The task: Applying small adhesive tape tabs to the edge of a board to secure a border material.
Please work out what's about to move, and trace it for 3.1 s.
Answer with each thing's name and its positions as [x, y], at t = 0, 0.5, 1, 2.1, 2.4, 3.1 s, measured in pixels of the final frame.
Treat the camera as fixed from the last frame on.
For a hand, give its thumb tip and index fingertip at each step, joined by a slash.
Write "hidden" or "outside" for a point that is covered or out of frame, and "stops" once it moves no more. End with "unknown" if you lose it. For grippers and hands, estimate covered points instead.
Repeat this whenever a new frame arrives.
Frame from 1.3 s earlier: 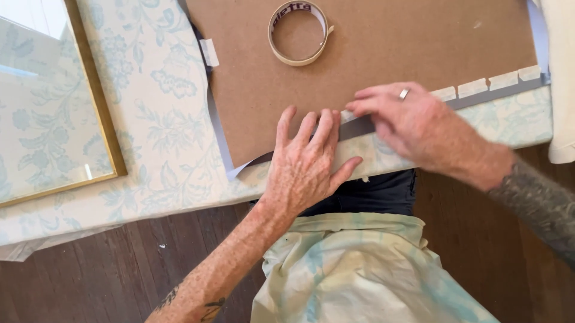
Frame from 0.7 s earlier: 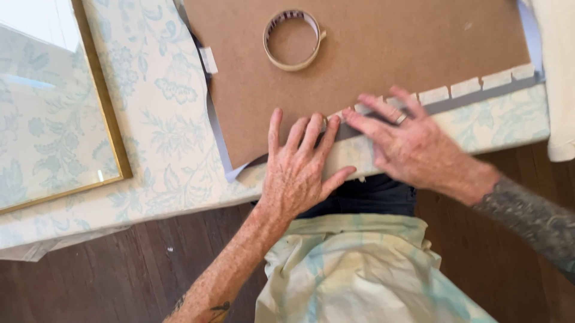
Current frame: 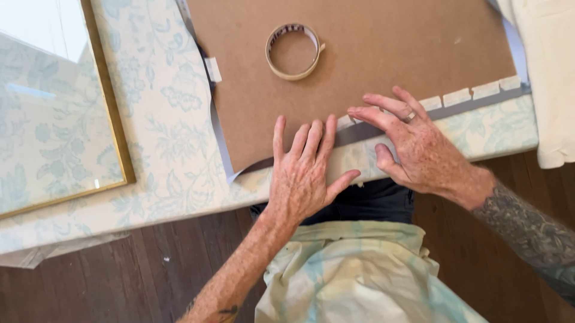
grey-blue border material: [358, 133] [362, 129] [350, 132] [337, 138] [332, 143] [316, 148]
left hand: [360, 171]/[332, 117] [321, 171]/[304, 135] [333, 174]/[311, 136] [319, 184]/[300, 169] [317, 182]/[301, 170] [278, 144]/[286, 136]
right hand: [381, 145]/[357, 112] [415, 93]/[398, 82] [342, 150]/[320, 131] [316, 128]/[328, 123] [295, 132]/[308, 131] [303, 140]/[312, 143]

